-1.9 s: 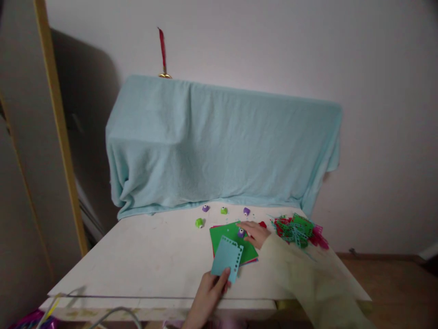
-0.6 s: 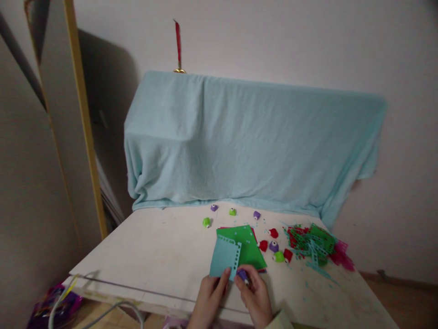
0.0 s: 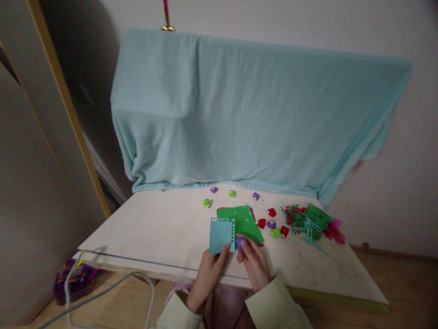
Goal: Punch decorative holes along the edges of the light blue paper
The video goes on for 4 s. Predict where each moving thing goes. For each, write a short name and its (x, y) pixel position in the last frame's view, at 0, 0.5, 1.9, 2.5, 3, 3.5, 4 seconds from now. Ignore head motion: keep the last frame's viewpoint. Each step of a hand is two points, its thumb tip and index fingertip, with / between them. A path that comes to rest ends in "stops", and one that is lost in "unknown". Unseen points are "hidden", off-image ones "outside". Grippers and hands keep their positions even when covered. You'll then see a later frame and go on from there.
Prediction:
light blue paper with punched edges: (222, 236) (221, 237) (231, 238) (232, 239) (232, 240) (232, 242) (230, 236)
small purple craft punch: (240, 243) (239, 243) (235, 252) stops
left hand: (229, 246)/(230, 258) (228, 248)/(229, 260) (229, 249)/(229, 259) (228, 249)/(229, 261) (229, 250)/(230, 262) (231, 253)/(233, 264) (231, 251)/(227, 272)
right hand: (245, 245)/(241, 236) (242, 247)/(239, 241) (234, 256)/(232, 252) (230, 261)/(230, 253) (229, 263)/(230, 252) (233, 262)/(232, 252) (233, 260)/(231, 248)

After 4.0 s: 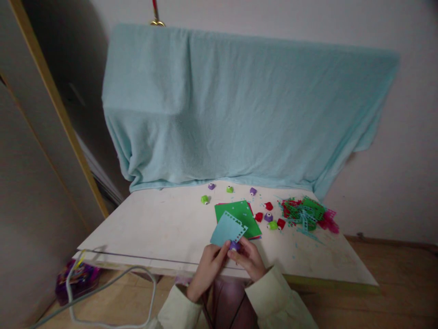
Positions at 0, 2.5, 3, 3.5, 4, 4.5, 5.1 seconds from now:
light blue paper with punched edges: (228, 229) (219, 225) (216, 228) (218, 227) (217, 226) (220, 225) (220, 224)
small purple craft punch: (235, 246) (237, 238) (236, 244) (239, 243) (239, 246) (239, 238) (238, 237)
left hand: (229, 244)/(226, 264) (230, 243)/(230, 250) (228, 239)/(228, 251) (228, 242)/(231, 251) (225, 239)/(231, 247) (229, 240)/(232, 250) (228, 239)/(229, 248)
right hand: (231, 252)/(229, 241) (242, 237)/(237, 236) (242, 239)/(237, 237) (242, 242)/(237, 239) (243, 242)/(239, 239) (240, 241)/(236, 236) (241, 240)/(237, 234)

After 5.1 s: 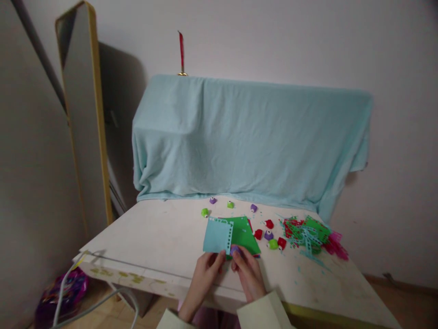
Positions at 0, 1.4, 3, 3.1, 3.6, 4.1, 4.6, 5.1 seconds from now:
light blue paper with punched edges: (218, 236) (225, 243) (220, 241) stops
small purple craft punch: (235, 250) (231, 258) (247, 252) (247, 250) (250, 251) (251, 250) (241, 253) (232, 256)
right hand: (237, 254)/(234, 247) (229, 261)/(230, 259) (255, 246)/(241, 249) (255, 246)/(243, 247) (260, 246)/(243, 247) (261, 247)/(247, 243) (248, 249)/(239, 243) (236, 256)/(232, 252)

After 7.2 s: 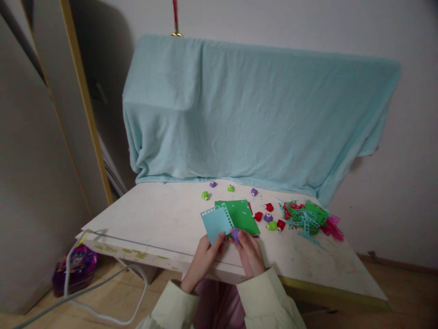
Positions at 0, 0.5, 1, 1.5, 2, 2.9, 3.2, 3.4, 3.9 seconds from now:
light blue paper with punched edges: (217, 224) (218, 222) (217, 225) (221, 229) (222, 230) (222, 232) (220, 229) (219, 226) (219, 225)
left hand: (223, 234)/(224, 246) (224, 233)/(224, 244) (225, 235)/(224, 245) (227, 237)/(227, 241) (227, 238)/(227, 244) (229, 240)/(230, 234) (226, 236)/(229, 236) (224, 234)/(227, 239) (224, 233)/(227, 240)
right hand: (241, 234)/(237, 231) (240, 234)/(240, 224) (236, 238)/(236, 227) (234, 237)/(234, 231) (236, 236)/(234, 231) (235, 237)/(235, 235) (232, 238)/(233, 234) stops

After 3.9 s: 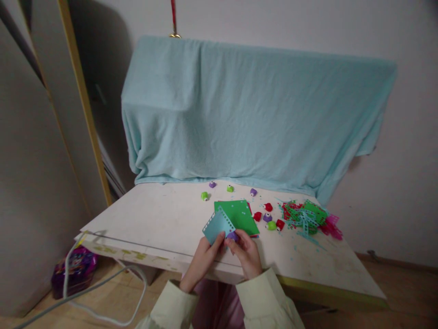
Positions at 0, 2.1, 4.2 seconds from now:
light blue paper with punched edges: (218, 226) (213, 229) (217, 239)
left hand: (223, 234)/(227, 241) (220, 234)/(220, 226) (229, 243)/(230, 254)

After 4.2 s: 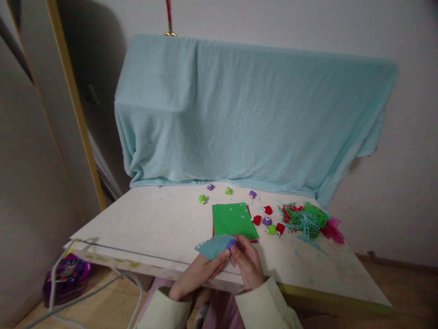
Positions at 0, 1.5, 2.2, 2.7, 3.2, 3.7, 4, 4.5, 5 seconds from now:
light blue paper with punched edges: (215, 246) (221, 243) (222, 243) (222, 243) (222, 243) (221, 243) (218, 239) stops
left hand: (228, 251)/(228, 262) (222, 244)/(225, 255) (222, 247)/(230, 246) (224, 246)/(231, 246) (223, 248)/(229, 252) (224, 246)/(228, 253) (221, 243)/(221, 256) (218, 240)/(219, 253) (220, 244)/(222, 255)
right hand: (235, 247)/(232, 240) (228, 245)/(230, 246) (227, 247)/(228, 246) (229, 247)/(228, 246) (229, 247)/(228, 245) (228, 247)/(227, 245) (226, 249)/(226, 245) (223, 254)/(225, 249) (223, 252)/(224, 243)

